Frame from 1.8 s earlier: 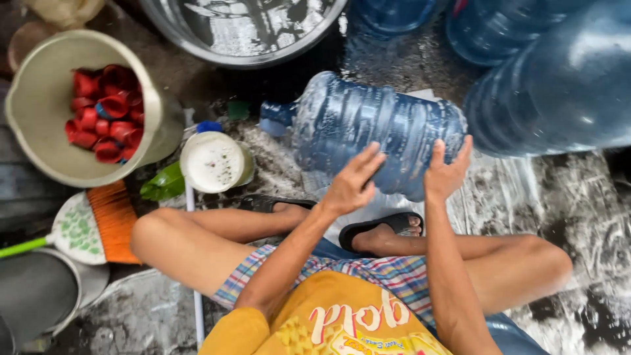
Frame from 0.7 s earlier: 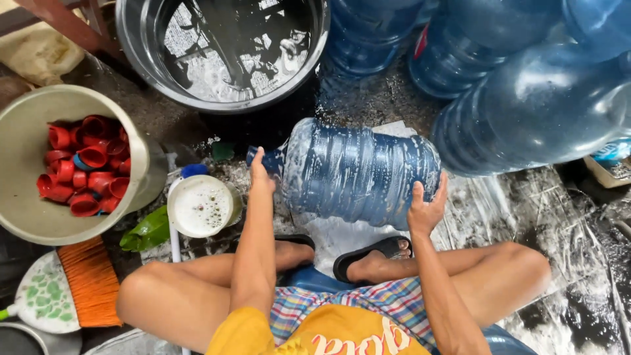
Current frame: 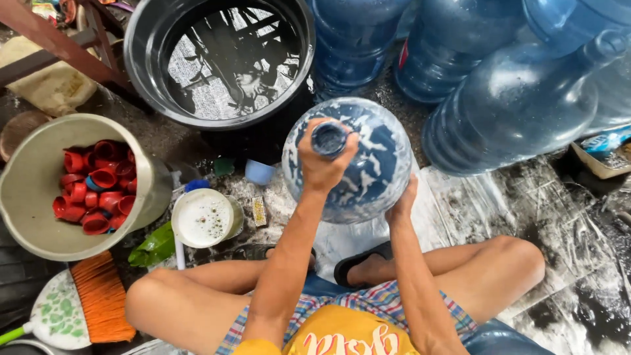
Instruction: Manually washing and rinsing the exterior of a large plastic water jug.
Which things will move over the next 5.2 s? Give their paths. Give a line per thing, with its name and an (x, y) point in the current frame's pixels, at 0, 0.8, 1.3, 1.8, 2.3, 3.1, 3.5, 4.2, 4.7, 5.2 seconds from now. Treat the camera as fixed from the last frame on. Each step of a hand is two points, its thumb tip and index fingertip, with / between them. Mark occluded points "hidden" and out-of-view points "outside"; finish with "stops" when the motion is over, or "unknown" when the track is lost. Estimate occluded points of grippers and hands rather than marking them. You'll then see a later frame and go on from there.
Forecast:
large blue plastic water jug: (348, 163) (372, 139) (370, 148) (396, 151) (397, 169) (367, 157) (360, 163) (365, 170) (359, 172) (358, 176)
left hand: (358, 138)/(344, 131) (354, 127)/(344, 103) (342, 155)/(320, 139) (400, 193)/(380, 163) (374, 160)/(369, 138) (372, 115)/(371, 101) (374, 199)/(362, 173) (375, 116)/(378, 117) (381, 202)/(368, 168) (393, 180)/(372, 145)
right hand: (412, 172)/(400, 169) (359, 127)/(392, 89) (384, 120)/(396, 105) (488, 128)/(487, 119) (483, 133)/(503, 123) (474, 139)/(480, 139) (474, 142)/(478, 137) (469, 145)/(480, 141) (465, 138)/(476, 137) (468, 150)/(480, 145)

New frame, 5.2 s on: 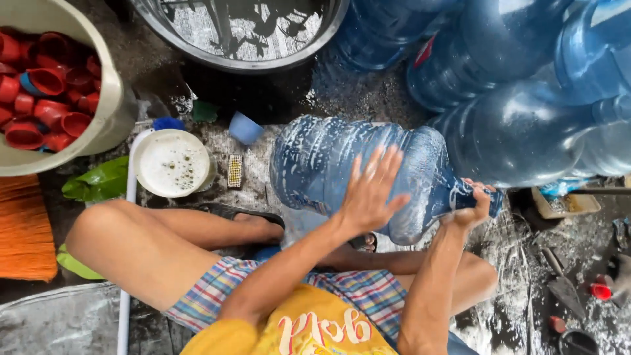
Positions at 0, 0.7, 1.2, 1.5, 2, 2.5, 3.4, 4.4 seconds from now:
large blue plastic water jug: (367, 177) (364, 175) (374, 172) (380, 167) (381, 172) (375, 177) (376, 167) (374, 173)
left hand: (409, 196)/(400, 154) (342, 171)/(339, 145) (349, 211)/(330, 185) (336, 125)/(337, 106) (299, 152)/(284, 141) (338, 138)/(335, 125) (376, 179)/(372, 152) (348, 148)/(343, 127)
right hand: (478, 188)/(490, 187) (483, 189)/(485, 190) (498, 189)/(494, 184) (498, 196)/(495, 187) (494, 201)/(492, 198) (494, 187)/(493, 182) (495, 184)/(498, 186) (501, 170)/(502, 178)

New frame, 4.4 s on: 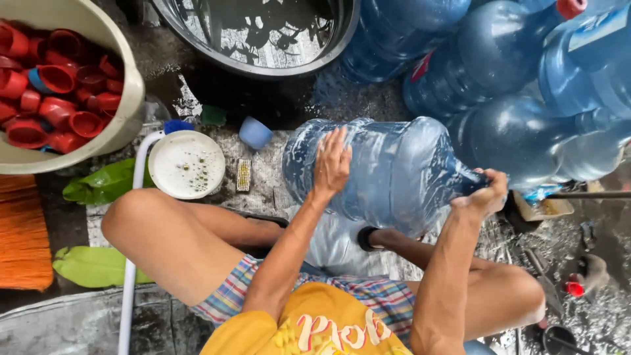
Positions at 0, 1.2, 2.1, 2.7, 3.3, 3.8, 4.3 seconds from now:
large blue plastic water jug: (375, 173) (373, 132) (355, 125) (390, 127) (371, 120) (376, 112) (369, 118)
light blue plastic cup: (254, 132) (236, 141) (234, 71) (394, 24) (458, 64) (219, 33) (296, 23)
left hand: (351, 148)/(346, 128) (243, 131)/(208, 141) (226, 69)/(216, 47) (381, 50)/(375, 49) (416, 56)/(433, 43) (218, 43)/(193, 11) (291, 43)/(289, 43)
right hand: (492, 170)/(494, 178) (402, 104)/(417, 105) (325, 155)/(395, 129) (380, 100)/(407, 89) (377, 93)/(395, 81) (332, 162)/(396, 143) (346, 121)/(404, 104)

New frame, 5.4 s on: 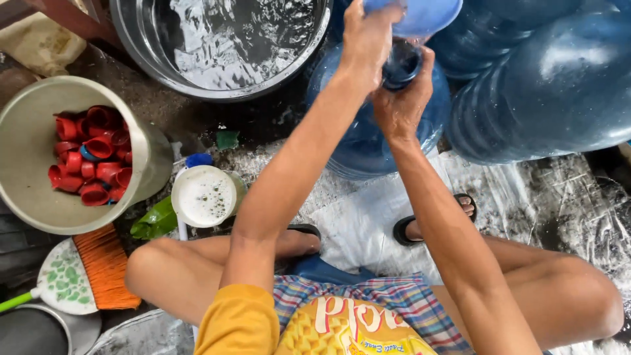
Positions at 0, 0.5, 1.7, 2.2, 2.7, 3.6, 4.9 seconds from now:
large blue plastic water jug: (380, 113) (376, 80) (395, 85) (388, 81) (387, 80) (379, 94) (382, 113)
light blue plastic cup: (416, 14) (299, 14) (378, 1) hidden hidden (307, 12) hidden
left hand: (397, 13)/(390, 2) (293, 32)/outside (373, 3)/outside unknown
right hand: (371, 72)/(405, 47) outside outside outside outside (390, 71)/(406, 52) (371, 63)/(399, 47)

